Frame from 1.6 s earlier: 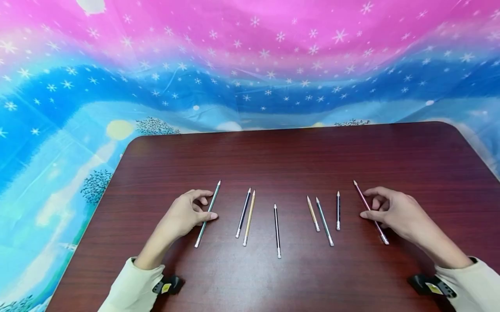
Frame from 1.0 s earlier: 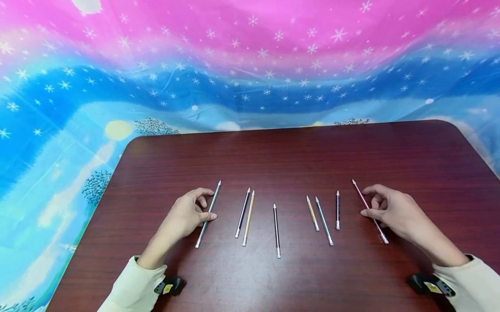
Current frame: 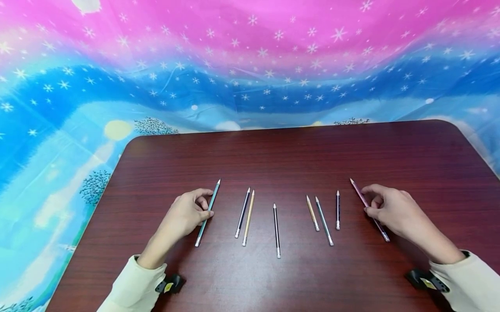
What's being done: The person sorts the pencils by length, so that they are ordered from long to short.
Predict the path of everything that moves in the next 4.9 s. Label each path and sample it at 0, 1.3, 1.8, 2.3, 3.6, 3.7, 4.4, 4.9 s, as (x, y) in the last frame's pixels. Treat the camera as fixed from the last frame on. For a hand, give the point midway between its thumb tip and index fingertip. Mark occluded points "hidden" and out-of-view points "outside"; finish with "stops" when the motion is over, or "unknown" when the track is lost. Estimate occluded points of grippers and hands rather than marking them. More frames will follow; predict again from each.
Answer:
teal pencil: (208, 213) (205, 193) (203, 172) (206, 160) (209, 155) stops
pink pencil: (370, 210) (359, 195) (340, 187) (325, 184) (315, 183) (315, 183) (303, 179) (284, 171)
left hand: (216, 204) (208, 183) (205, 163) (208, 152) (212, 148) stops
right hand: (366, 201) (356, 187) (339, 181) (323, 177) (315, 176) (315, 176) (304, 171) (285, 163)

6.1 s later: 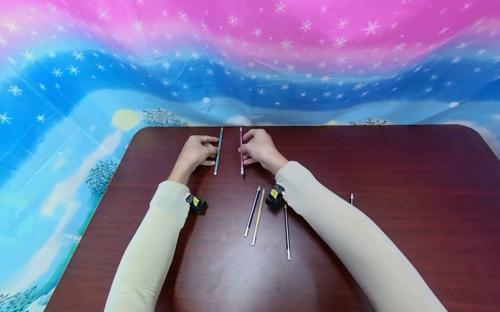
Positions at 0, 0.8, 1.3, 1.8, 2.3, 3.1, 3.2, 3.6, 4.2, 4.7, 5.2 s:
pink pencil: (241, 151) (228, 152) stops
right hand: (242, 144) (230, 145) stops

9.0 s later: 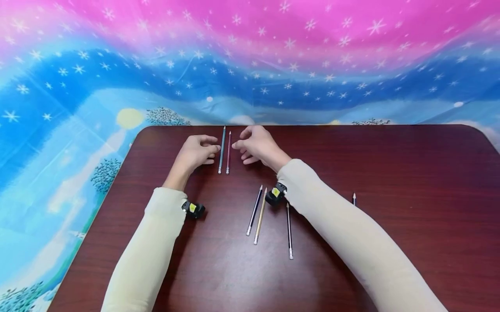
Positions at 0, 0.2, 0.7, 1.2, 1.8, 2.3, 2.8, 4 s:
left hand: (220, 142) (223, 146) (237, 170) (253, 198) (260, 203) (259, 203) (258, 203) (253, 201)
right hand: (238, 142) (241, 147) (253, 169) (263, 195) (264, 207) (266, 210) (270, 210) (270, 208)

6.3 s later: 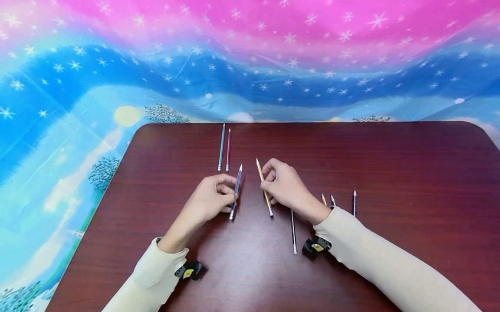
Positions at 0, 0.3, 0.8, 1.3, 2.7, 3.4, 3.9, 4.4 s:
dark blue pencil: (237, 192) (235, 187) (230, 184) (224, 180) (221, 179) stops
long yellow pencil: (265, 187) (258, 179) (250, 168) (244, 156) (237, 152) stops
left hand: (239, 190) (237, 186) (233, 181) (227, 177) (223, 176) stops
right hand: (266, 181) (258, 172) (249, 161) (245, 149) (241, 144) stops

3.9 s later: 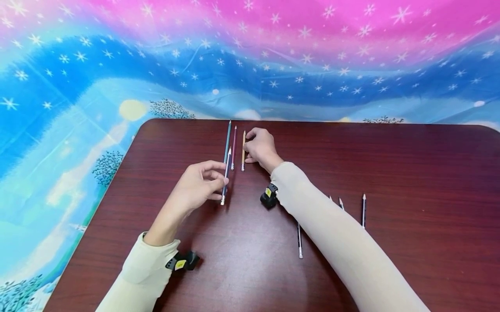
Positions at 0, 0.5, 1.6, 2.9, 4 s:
dark blue pencil: (227, 177) (226, 176) (227, 177) (227, 178) (234, 166)
left hand: (228, 174) (228, 174) (229, 176) (229, 176) (236, 164)

